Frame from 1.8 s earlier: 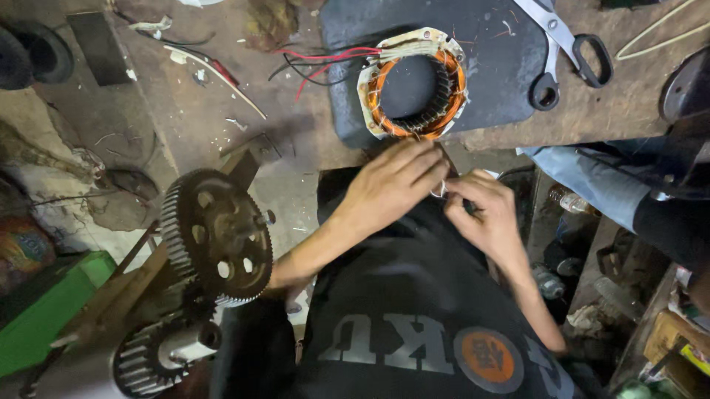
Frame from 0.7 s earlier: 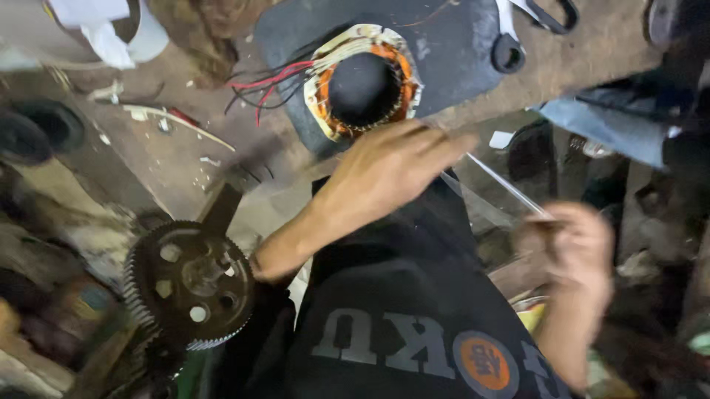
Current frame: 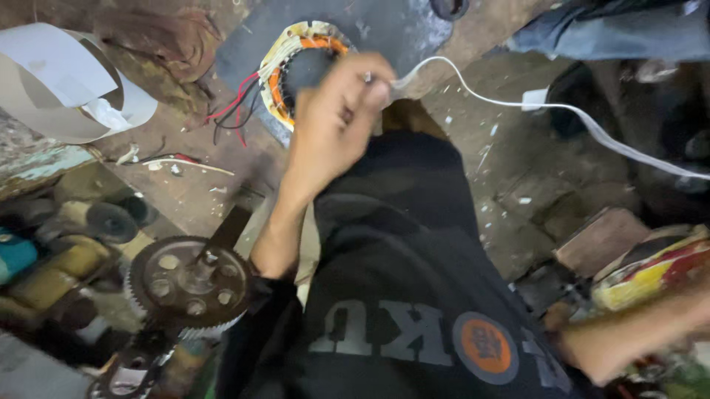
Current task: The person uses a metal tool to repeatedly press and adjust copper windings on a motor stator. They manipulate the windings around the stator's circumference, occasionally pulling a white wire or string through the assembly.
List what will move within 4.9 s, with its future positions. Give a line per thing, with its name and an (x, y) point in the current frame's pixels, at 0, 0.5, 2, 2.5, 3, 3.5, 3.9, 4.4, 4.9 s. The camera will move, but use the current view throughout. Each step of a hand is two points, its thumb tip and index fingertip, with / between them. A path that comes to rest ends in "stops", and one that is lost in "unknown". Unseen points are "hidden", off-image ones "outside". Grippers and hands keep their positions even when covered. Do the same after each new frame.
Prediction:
white lacing string: (544, 105) (407, 117) (352, 96) (352, 112) (353, 127) (342, 126) (348, 133) (396, 86) (359, 134)
thin bent wire needle: hidden (390, 99) hidden hidden hidden hidden hidden hidden (338, 114)
left hand: (386, 87)/(387, 74) (381, 126)/(377, 111) outside (313, 18)/outside (384, 192)/(389, 181) (391, 174)/(390, 168) (396, 177)/(389, 172) (400, 173)/(393, 168) (406, 172)/(407, 160)
right hand: (682, 185)/(680, 191) (392, 116)/(390, 108) (383, 141)/(394, 143) (370, 138)/(386, 128) (422, 105)/(408, 86) outside (331, 84)/(311, 85) (496, 45)/(479, 36) (356, 124)/(345, 134)

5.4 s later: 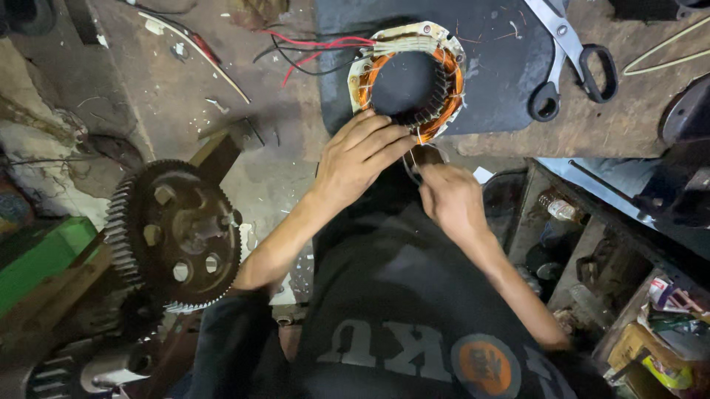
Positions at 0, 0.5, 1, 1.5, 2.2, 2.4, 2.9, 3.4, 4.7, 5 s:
white lacing string: (412, 166) (418, 137) (430, 160) (453, 174) hidden hidden hidden hidden (517, 200) (507, 141)
thin bent wire needle: hidden hidden hidden hidden (427, 144) (427, 144) (420, 122) (430, 129) hidden hidden
left hand: (394, 154)/(410, 138) (395, 156)/(410, 134) (400, 148)/(404, 128) (402, 148)/(406, 125) (403, 153)/(408, 135) (398, 152)/(412, 130) (400, 134)/(410, 117) (410, 139)/(419, 118) (488, 109)/(494, 103) (493, 102)/(497, 99)
right hand: (425, 186)/(423, 179) (426, 147)/(438, 135) (442, 184)/(453, 179) (488, 214)/(486, 218) (434, 161)/(423, 181) (429, 160)/(423, 175) (469, 134)/(463, 168) (439, 149)/(441, 167) (548, 306)/(547, 307) (521, 213)/(518, 211)

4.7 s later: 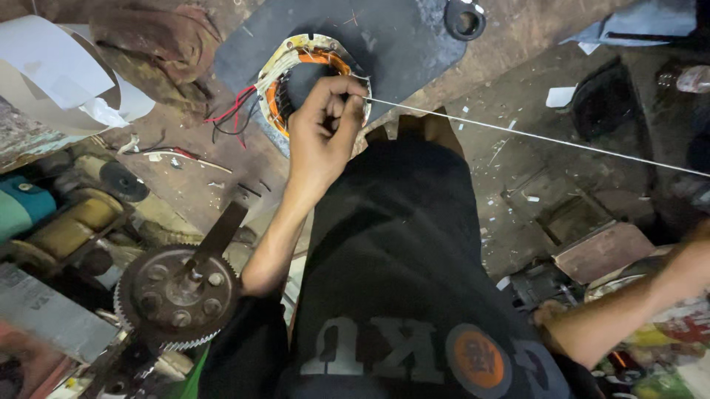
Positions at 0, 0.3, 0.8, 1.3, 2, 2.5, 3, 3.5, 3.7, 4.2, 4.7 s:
motor stator with copper windings: (307, 89) (307, 89) (307, 89) (307, 89) (307, 89) (307, 89) (307, 89) (307, 89) (307, 89) (307, 89) (321, 97)
white lacing string: (521, 133) (420, 98) (390, 101) (361, 119) (361, 118) (344, 120) (296, 130) (295, 141) (361, 99) (342, 148) (362, 148)
thin bent wire needle: hidden hidden (407, 140) (420, 152) (400, 136) hidden hidden hidden hidden hidden hidden
left hand: (357, 98)/(358, 90) (354, 91)/(356, 85) (345, 80)/(347, 74) (332, 71)/(335, 68) (333, 112)/(336, 110) (328, 122)/(334, 117) (313, 121)/(320, 114) (308, 116)/(314, 110) (308, 128)/(303, 121) (409, 186)/(405, 169) (343, 158)/(334, 133)
right hand: (686, 226)/(685, 227) (509, 153)/(501, 154) (428, 149)/(429, 146) (443, 149)/(448, 147) (420, 127)/(422, 122) (388, 112)/(390, 103) (341, 119)/(330, 95) (340, 124)/(330, 111) (454, 93)/(447, 77) (395, 128)/(384, 128) (394, 147)/(395, 144)

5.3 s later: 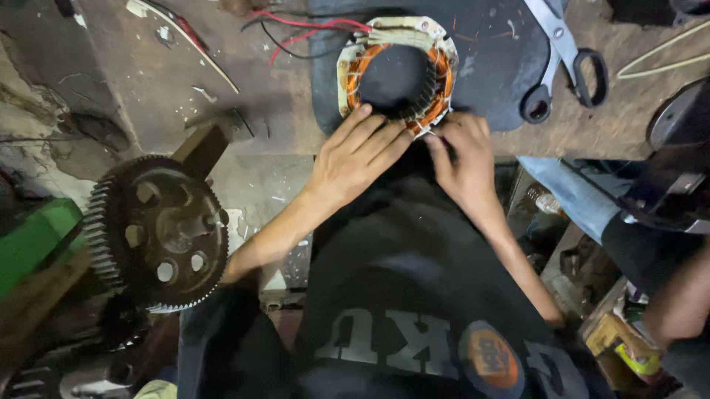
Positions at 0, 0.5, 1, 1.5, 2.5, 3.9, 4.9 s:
motor stator with copper windings: (396, 76) (395, 74) (390, 73) (396, 76) (404, 62) (392, 60) (392, 60)
white lacing string: (428, 132) (433, 154) hidden hidden hidden (491, 193) (471, 175)
left hand: (389, 153)/(409, 133) (396, 149)/(407, 130) (394, 149)/(397, 135) (393, 132)/(394, 127) (384, 145)/(404, 132) (458, 131)/(469, 128) (457, 161)/(466, 145)
right hand: (433, 151)/(440, 141) (473, 188)/(464, 151) (423, 177)/(420, 168) (464, 157)/(464, 183) (405, 165)/(412, 174) (526, 246)/(526, 243) (500, 190)/(501, 195)

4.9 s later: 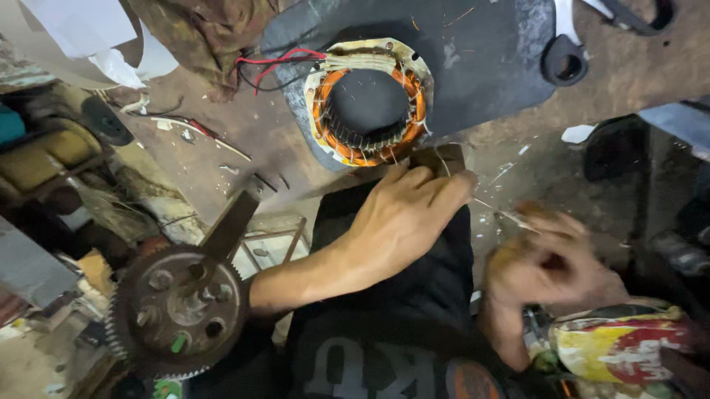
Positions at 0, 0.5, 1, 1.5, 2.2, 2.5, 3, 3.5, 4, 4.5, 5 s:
motor stator with copper windings: (368, 103) (368, 103) (368, 103) (368, 103) (368, 103) (368, 103) (358, 123) (348, 116) (345, 92) (345, 84) (337, 104)
white lacing string: (488, 206) (498, 152) (487, 142) (479, 145) (436, 184) (442, 185) (478, 154) (432, 173) (438, 161) (447, 146) (416, 179)
thin bent wire needle: hidden (491, 161) (459, 178) hidden hidden hidden hidden hidden hidden hidden hidden
left hand: (455, 201)/(458, 185) (432, 156)/(432, 153) (439, 163)/(444, 151) (425, 212)/(435, 191) (442, 257)/(448, 238) (457, 260)/(452, 242) (382, 175)/(380, 146) (364, 182)/(370, 159) (360, 162)/(375, 136) (355, 157)/(364, 134) (361, 165)/(368, 140)
right hand: (540, 212)/(541, 218) (511, 185)/(529, 187) (453, 172)/(469, 175) (452, 156)/(468, 153) (523, 204)/(518, 188) (448, 197)/(453, 192) (455, 161)/(437, 163) (438, 183)/(417, 176) (382, 128)/(369, 116) (607, 225)/(554, 184) (516, 191)/(515, 166)

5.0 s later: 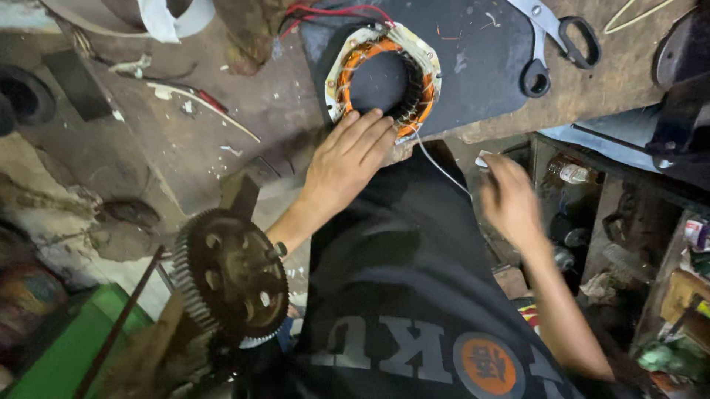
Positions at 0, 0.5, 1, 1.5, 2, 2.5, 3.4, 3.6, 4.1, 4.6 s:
motor stator with copper windings: (383, 84) (373, 81) (371, 69) (368, 72) (367, 94) (369, 89) (482, 113) stops
white lacing string: (438, 166) hidden hidden hidden (402, 155) (394, 152) (539, 207) (541, 188) (510, 221) (476, 125)
thin bent wire needle: hidden (409, 148) (407, 132) (409, 148) hidden hidden hidden hidden (553, 253) (459, 158)
left hand: (377, 155)/(392, 128) (375, 158)/(392, 133) (384, 143)/(394, 132) (389, 166)/(402, 139) (457, 194)/(478, 182) (447, 204)/(462, 189) (492, 169)/(503, 159) (497, 177)/(510, 161) (483, 182)/(493, 175) (481, 122)/(480, 126)
right hand: (490, 187)/(490, 165) (417, 165)/(410, 175) (443, 151)/(440, 179) (419, 186)/(427, 195) (392, 157)/(379, 133) (397, 150)/(385, 125) (598, 260)/(604, 256) (584, 222)/(595, 216) (576, 236)/(580, 239) (464, 161)/(477, 164)

